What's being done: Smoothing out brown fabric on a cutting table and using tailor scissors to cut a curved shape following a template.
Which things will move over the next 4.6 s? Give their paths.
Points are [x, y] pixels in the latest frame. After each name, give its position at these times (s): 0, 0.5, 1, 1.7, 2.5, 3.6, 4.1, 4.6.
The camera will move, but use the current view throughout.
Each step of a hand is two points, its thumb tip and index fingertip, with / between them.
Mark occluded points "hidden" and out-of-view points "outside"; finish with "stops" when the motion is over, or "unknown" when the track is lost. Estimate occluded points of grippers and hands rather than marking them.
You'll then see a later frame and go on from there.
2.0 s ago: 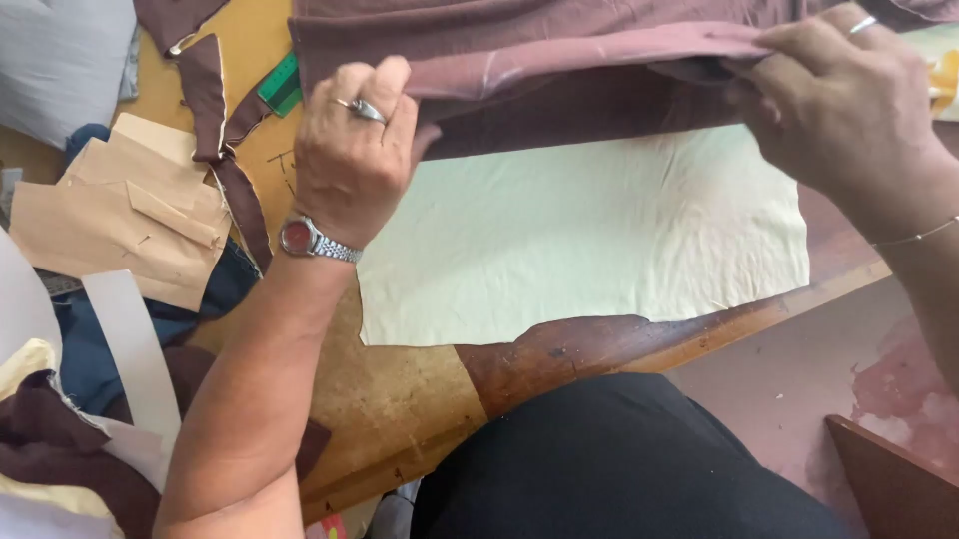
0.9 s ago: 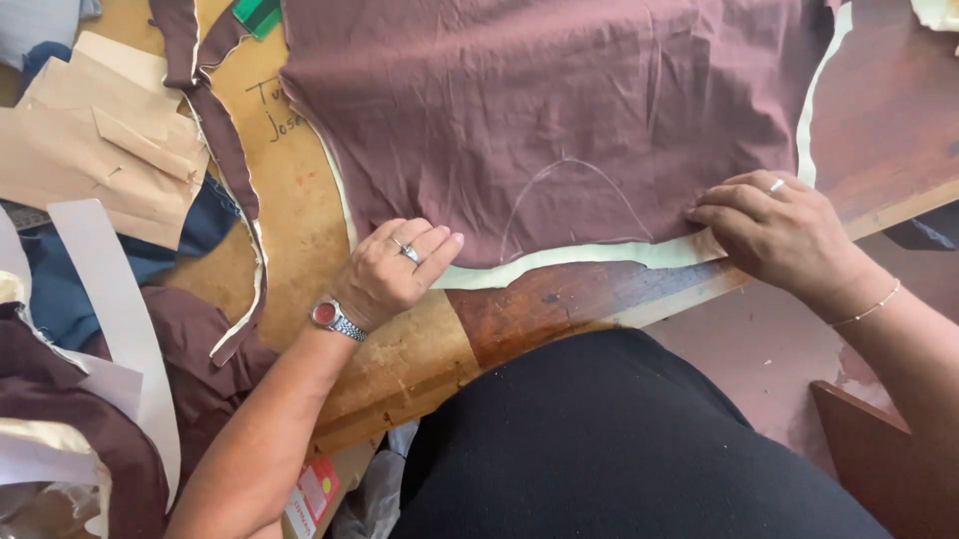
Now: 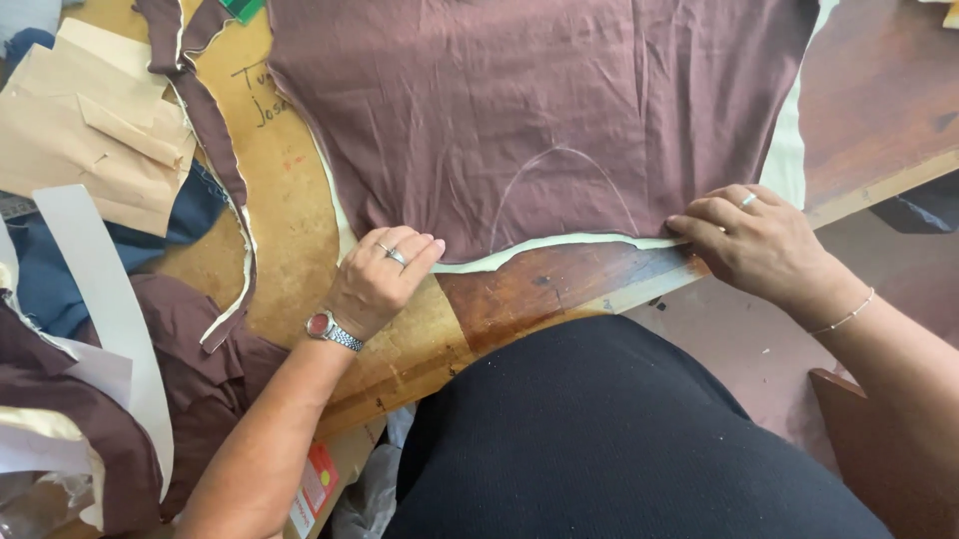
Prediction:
left hand: [424, 243]/[439, 242] [454, 237]/[468, 240] [465, 236]/[481, 241] [463, 245]/[477, 251] [466, 255]/[476, 257] [457, 274]/[458, 270] [372, 248]/[361, 256] [372, 247]/[357, 237]
right hand: [687, 230]/[670, 218] [675, 238]/[655, 218] [660, 239]/[648, 217] [675, 250]/[655, 231] [663, 263]/[646, 241] [495, 266]/[468, 243] [498, 290]/[468, 256] [507, 253]/[490, 232]

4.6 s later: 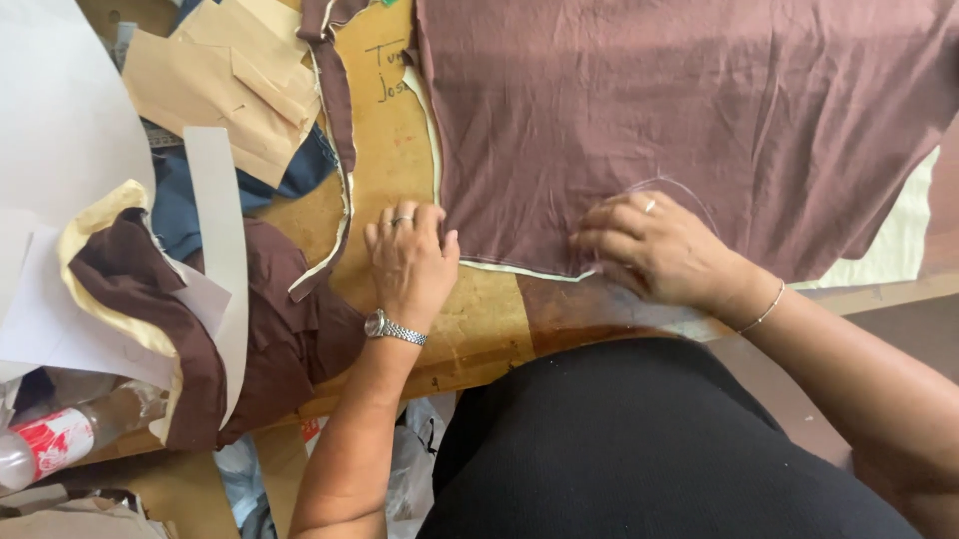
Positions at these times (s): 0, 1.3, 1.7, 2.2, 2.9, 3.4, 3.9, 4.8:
brown fabric panel with chalk curve: [667, 123] [668, 130] [668, 128] [678, 102] stops
left hand: [457, 234]/[447, 222] [558, 277]/[553, 264] [538, 244]/[536, 235] [502, 216]/[499, 210] [608, 255]/[609, 173] [610, 251]/[610, 169] [590, 170]/[593, 106] [566, 153]/[558, 94]
right hand: [593, 263]/[579, 239] [598, 269]/[592, 257] [591, 295]/[569, 211] [569, 330]/[526, 238] [751, 235]/[823, 142] [717, 265]/[740, 173] [642, 273]/[644, 176] [576, 327]/[531, 258]

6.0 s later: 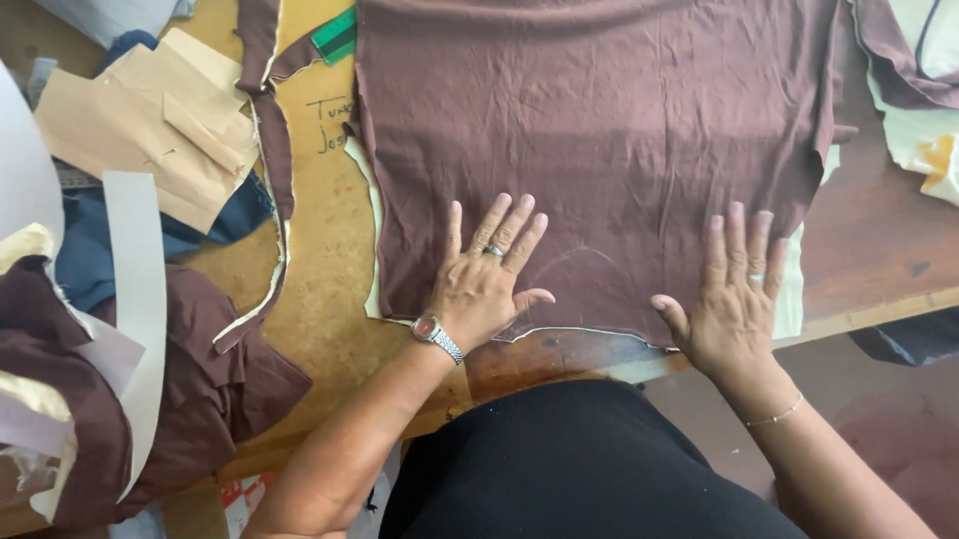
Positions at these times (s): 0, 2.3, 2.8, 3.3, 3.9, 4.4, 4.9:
large white paper pattern sheet: [22, 172] [22, 172] outside [83, 208] [124, 258] [110, 252] [3, 275]
left hand: [552, 298]/[538, 218] outside outside outside outside [4, 372]/[20, 340] outside

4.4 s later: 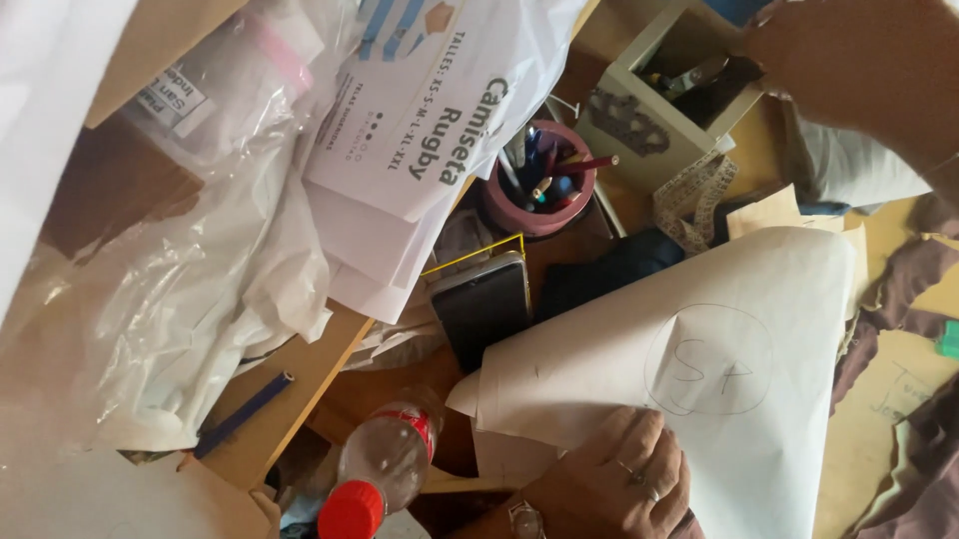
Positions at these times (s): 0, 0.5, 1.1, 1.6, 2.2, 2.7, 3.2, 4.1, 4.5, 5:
brown fabric panel with chalk curve: [937, 487] [937, 487] [937, 487] [937, 487] outside outside [918, 526] stops
tailor scissors: [898, 38] outside outside outside outside outside outside outside outside outside
large white paper pattern sheet: [697, 374] [740, 410] outside hidden hidden hidden hidden hidden hidden hidden
left hand: [699, 515]/[678, 455] [701, 493]/[722, 458] outside outside outside outside outside outside outside outside

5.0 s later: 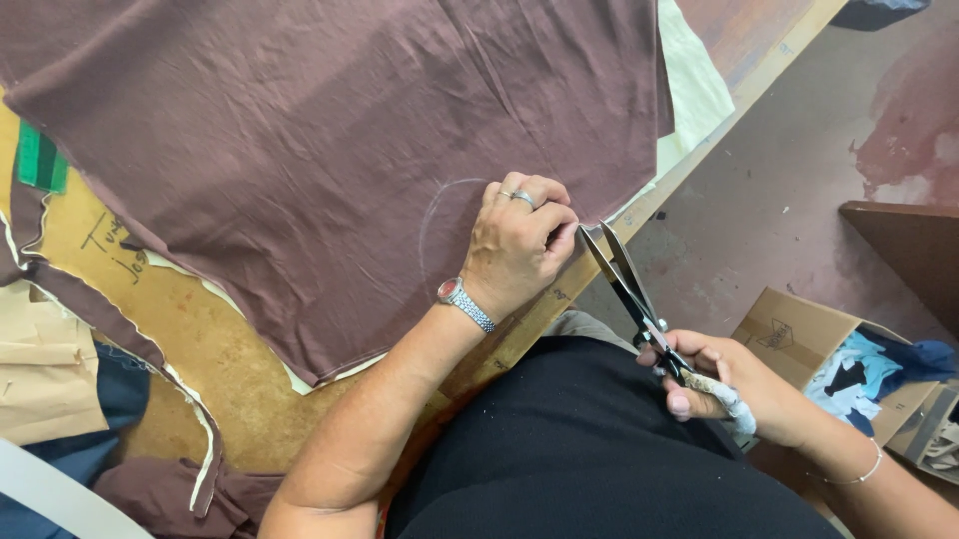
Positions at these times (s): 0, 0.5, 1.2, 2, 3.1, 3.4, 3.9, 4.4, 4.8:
brown fabric panel with chalk curve: [363, 150] [361, 150] [352, 160] [375, 156] [358, 167] [358, 170] [355, 169] [352, 173] [349, 177]
tailor scissors: [653, 332] [656, 332] [657, 323] [677, 304] [623, 272] [630, 274] stops
left hand: [568, 218]/[566, 230] [568, 215]/[566, 227] [533, 233]/[544, 241] [544, 228]/[556, 223] [545, 229]/[548, 244] [530, 240]/[547, 246] stops
right hand: [664, 402]/[641, 365] [671, 399]/[645, 369] [677, 384]/[641, 352] [706, 369]/[675, 344] [637, 333]/[624, 309] [643, 337]/[636, 314] [646, 342]/[642, 320] stops

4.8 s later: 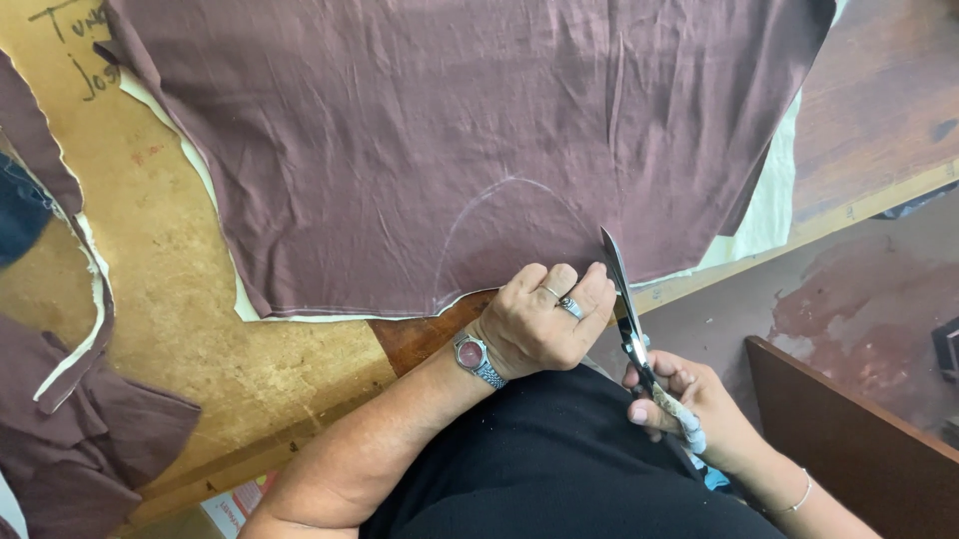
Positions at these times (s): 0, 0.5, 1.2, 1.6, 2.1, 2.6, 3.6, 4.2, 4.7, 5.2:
brown fabric panel with chalk curve: [472, 127] [461, 125] [464, 129] [463, 126] [471, 124] [464, 116] [462, 116] [447, 122] [443, 122] [448, 115]
tailor scissors: [637, 346] [635, 308] [643, 306] [641, 305] [638, 265] [637, 266] [645, 249] [634, 226] [644, 221] [631, 206]
left hand: [599, 278]/[599, 285] [584, 288]/[588, 293] [574, 281]/[585, 282] [581, 291]/[589, 287] [567, 293]/[581, 291] [566, 283]/[572, 289] [560, 290]/[571, 298] stops
right hand: [626, 412]/[628, 391] [644, 378]/[629, 357] [646, 381]/[644, 357] [656, 376]/[643, 353] [655, 339]/[648, 316] [648, 339]/[651, 315] [669, 322]/[665, 297] [665, 296]/[663, 273] [675, 290]/[681, 267] [676, 270]/[669, 248]

